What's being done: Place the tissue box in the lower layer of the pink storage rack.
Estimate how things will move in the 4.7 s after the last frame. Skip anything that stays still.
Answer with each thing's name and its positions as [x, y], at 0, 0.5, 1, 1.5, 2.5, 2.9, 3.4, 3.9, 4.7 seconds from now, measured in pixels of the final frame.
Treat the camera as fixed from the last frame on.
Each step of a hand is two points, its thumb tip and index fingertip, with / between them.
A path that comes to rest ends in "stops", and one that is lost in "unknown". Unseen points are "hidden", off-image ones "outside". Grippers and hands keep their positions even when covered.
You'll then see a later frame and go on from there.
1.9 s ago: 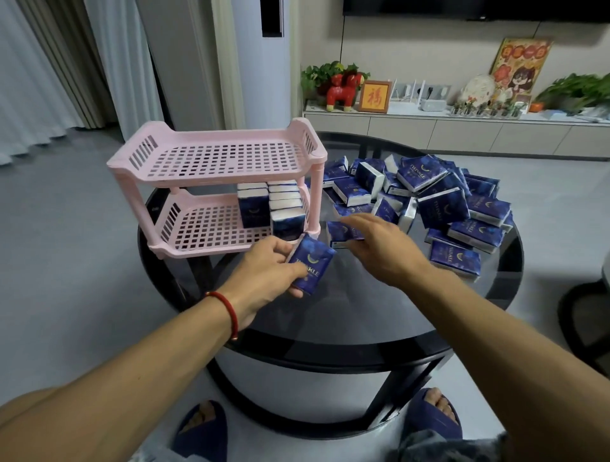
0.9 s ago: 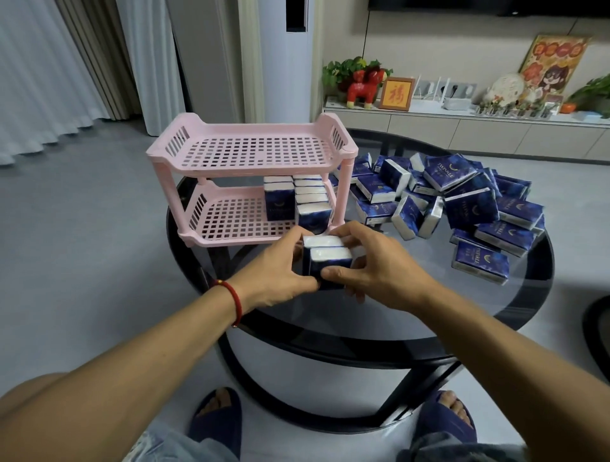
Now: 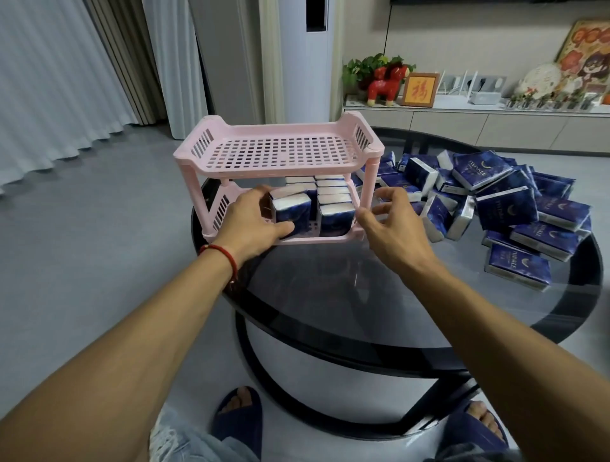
blue tissue pack: [288, 194] [299, 194] [304, 193] stops
blue tissue pack: [294, 212] [300, 212] [305, 212] [309, 200] stops
blue tissue pack: [435, 217] [435, 217] [435, 217] [436, 207] [293, 213] [303, 218] [308, 217] [302, 217] [310, 219]
left hand: [293, 224]/[282, 195] [298, 221]/[294, 200] [301, 226]/[299, 199] [283, 238]/[282, 212] [281, 217]/[288, 199] [291, 223]/[297, 201] [296, 224]/[310, 202] [288, 225]/[298, 190] [391, 286]/[417, 265]
right hand: [357, 206]/[376, 190] [336, 220]/[355, 207] [357, 221]/[373, 198] [440, 211]/[446, 212] [356, 230]/[354, 195] [342, 225]/[341, 196] [339, 210]/[341, 198] [339, 228]/[334, 196] [516, 291]/[519, 270]

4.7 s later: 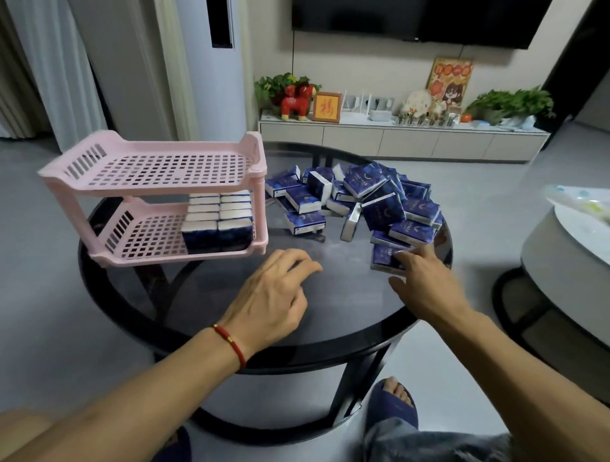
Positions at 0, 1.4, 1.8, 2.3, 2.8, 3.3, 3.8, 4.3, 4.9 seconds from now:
blue tissue pack: [389, 258] [302, 284] [267, 253] [208, 257] [156, 220] [184, 210] [183, 203] [184, 203] hidden
blue tissue pack: [412, 232] [317, 271] [278, 273] [207, 282] [158, 242] [188, 225] stops
left hand: [293, 290]/[314, 268] [310, 265]/[320, 255] [274, 287]/[278, 248] [212, 295]/[215, 257] [163, 254]/[159, 219] [182, 232]/[169, 212] [192, 231]/[184, 210] [196, 232]/[183, 210] [188, 240]/[175, 211]
right hand: [395, 278]/[396, 261] [340, 282]/[328, 259] [284, 271]/[286, 237] [252, 226]/[268, 227] [267, 215]/[268, 221] [280, 224]/[278, 231] [281, 221]/[279, 225] [280, 223]/[279, 224] [279, 225]/[280, 233]

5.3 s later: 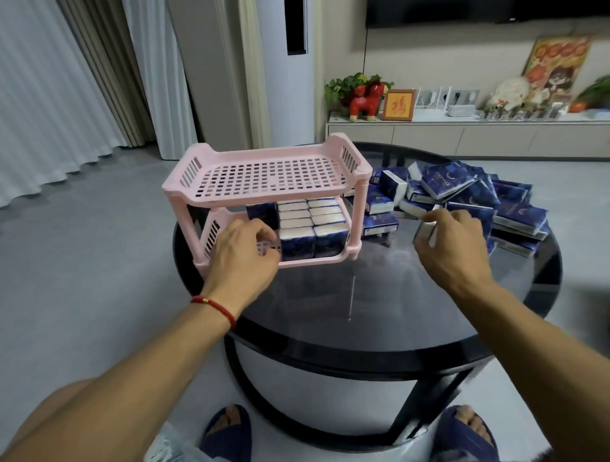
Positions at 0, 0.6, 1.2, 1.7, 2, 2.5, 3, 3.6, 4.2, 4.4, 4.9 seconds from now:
blue tissue pack: [426, 231] [425, 244] [387, 272] [374, 291] [371, 298] [361, 297] [340, 303] [317, 264] [249, 226] [259, 215] [261, 205]
blue tissue pack: [474, 215] [474, 215] [463, 222] [423, 262] [383, 278] [384, 272] [357, 298] [317, 289] [256, 245] [265, 233] [265, 224]
left hand: [269, 247]/[275, 236] [355, 269]/[367, 256] [377, 280]/[376, 261] [374, 308]/[361, 260] [374, 308]/[358, 254] [363, 306]/[355, 247] [355, 332]/[360, 280] [321, 307]/[319, 263] [260, 253]/[245, 223] [264, 242]/[251, 215] [264, 239]/[256, 207]
right hand: [423, 233]/[426, 218] [444, 242]/[445, 237] [465, 236]/[482, 199] [425, 270]/[426, 246] [409, 302]/[395, 278] [400, 252]/[389, 269] [363, 266]/[382, 289] [317, 289]/[323, 260] [371, 210]/[370, 209] [349, 222]/[353, 213] [351, 216]/[349, 216]

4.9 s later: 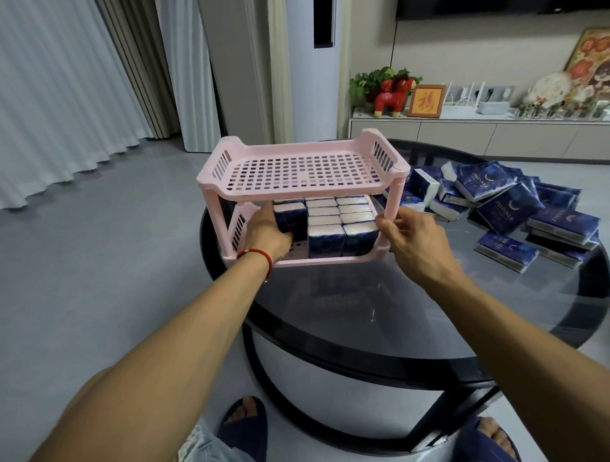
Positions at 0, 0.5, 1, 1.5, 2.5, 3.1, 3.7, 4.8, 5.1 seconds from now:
blue tissue pack: [507, 251] [507, 251] [507, 251] [499, 246] [433, 285] [404, 271] [390, 263] [289, 227] [284, 220]
blue tissue pack: [510, 208] [510, 208] [510, 208] [510, 208] [484, 225] [459, 273] [394, 286] [293, 249] [288, 239]
left hand: [290, 235]/[282, 202] [296, 230]/[285, 202] [298, 233]/[284, 200] [291, 259]/[285, 220] [423, 297]/[417, 257] [400, 291]/[396, 256] [387, 305]/[375, 264] [290, 263]/[287, 223] [283, 250]/[279, 215]
right hand: [382, 215]/[379, 215] [380, 217]/[378, 218] [378, 224]/[379, 226] [491, 262]/[493, 240] [474, 240]/[496, 199] [453, 271]/[446, 242] [388, 286]/[386, 246] [396, 228]/[398, 227] [377, 223]/[382, 215]

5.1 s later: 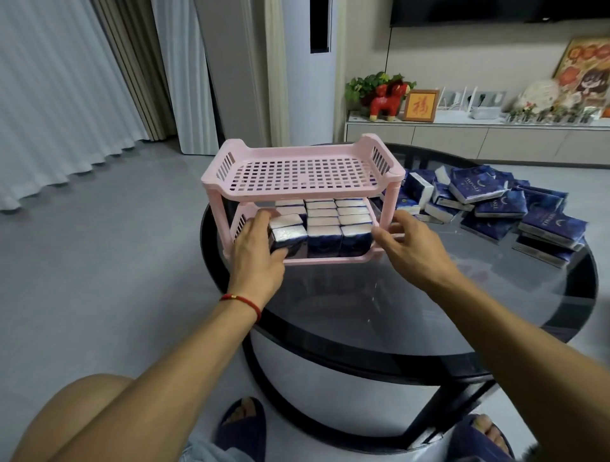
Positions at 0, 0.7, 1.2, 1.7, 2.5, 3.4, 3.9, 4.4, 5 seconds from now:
blue tissue pack: [290, 240] [292, 236] [292, 234] [293, 228] stops
blue tissue pack: [553, 227] [553, 227] [553, 227] [512, 272] [360, 288] [284, 235] [293, 241] [293, 240] [285, 238]
left hand: [283, 251]/[279, 217] [291, 244]/[284, 215] [296, 245]/[291, 211] [286, 246]/[274, 214] [348, 295]/[358, 252] [277, 237]/[277, 212] [285, 244]/[292, 217] [293, 248]/[286, 211] [403, 297]/[424, 274]
right hand: [374, 225]/[379, 217] [377, 219]/[373, 224] [377, 230]/[378, 223] [504, 287]/[502, 258] [365, 278]/[364, 277] [379, 229]/[394, 214] [380, 217]/[377, 223] [379, 226]/[376, 220] [504, 242]/[518, 208]

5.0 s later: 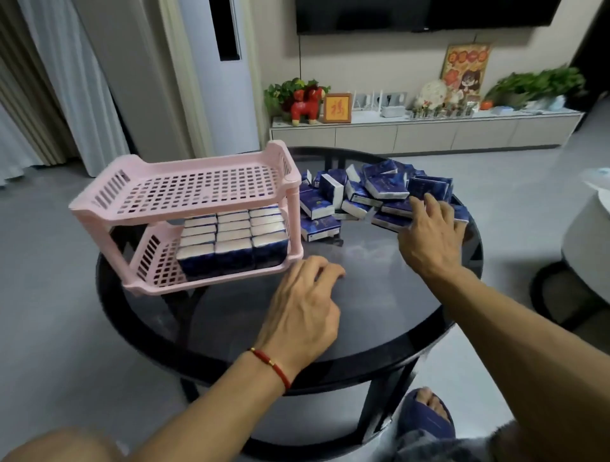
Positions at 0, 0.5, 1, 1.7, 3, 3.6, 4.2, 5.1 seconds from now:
blue tissue pack: [398, 209] [385, 220] [368, 252] [353, 268] [183, 255] [151, 230] [158, 219] [163, 215]
blue tissue pack: [458, 213] [458, 213] [437, 213] [395, 244] [209, 279] [176, 250] [182, 235] [186, 231]
left hand: [321, 301]/[337, 275] [361, 258]/[359, 246] [363, 259]/[362, 247] [351, 264]/[349, 259] [133, 268]/[125, 261] [115, 250]/[120, 246] stops
right hand: [408, 230]/[415, 197] [402, 230]/[399, 218] [438, 239]/[433, 209] [391, 268]/[399, 219] [194, 289]/[200, 250] [156, 249]/[166, 217] [164, 237]/[174, 216] [174, 231]/[181, 204]

